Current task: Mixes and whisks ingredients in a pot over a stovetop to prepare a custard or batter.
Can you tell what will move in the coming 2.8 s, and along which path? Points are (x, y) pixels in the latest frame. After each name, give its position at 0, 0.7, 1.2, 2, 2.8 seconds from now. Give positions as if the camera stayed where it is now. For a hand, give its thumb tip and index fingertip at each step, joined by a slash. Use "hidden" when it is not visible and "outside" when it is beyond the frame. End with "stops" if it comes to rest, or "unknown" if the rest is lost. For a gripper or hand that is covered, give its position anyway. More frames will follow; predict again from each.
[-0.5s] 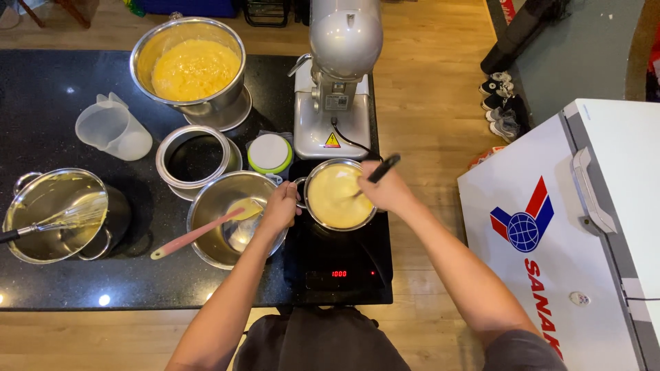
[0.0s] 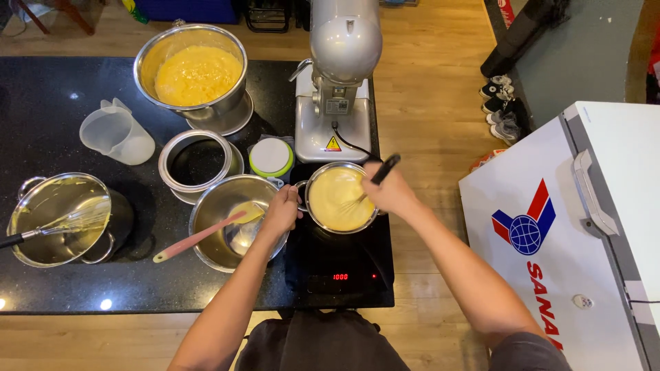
black-handled whisk: (369, 184) (369, 185) (370, 183) (383, 174) (371, 184)
left hand: (294, 185)/(299, 200) (294, 186)/(298, 201) (293, 187)/(298, 202) (289, 196)/(286, 206) (293, 186)/(290, 201)
right hand: (364, 179)/(371, 185) (361, 182)/(373, 186) (367, 175)/(376, 180) (375, 163)/(387, 176) (356, 182)/(370, 188)

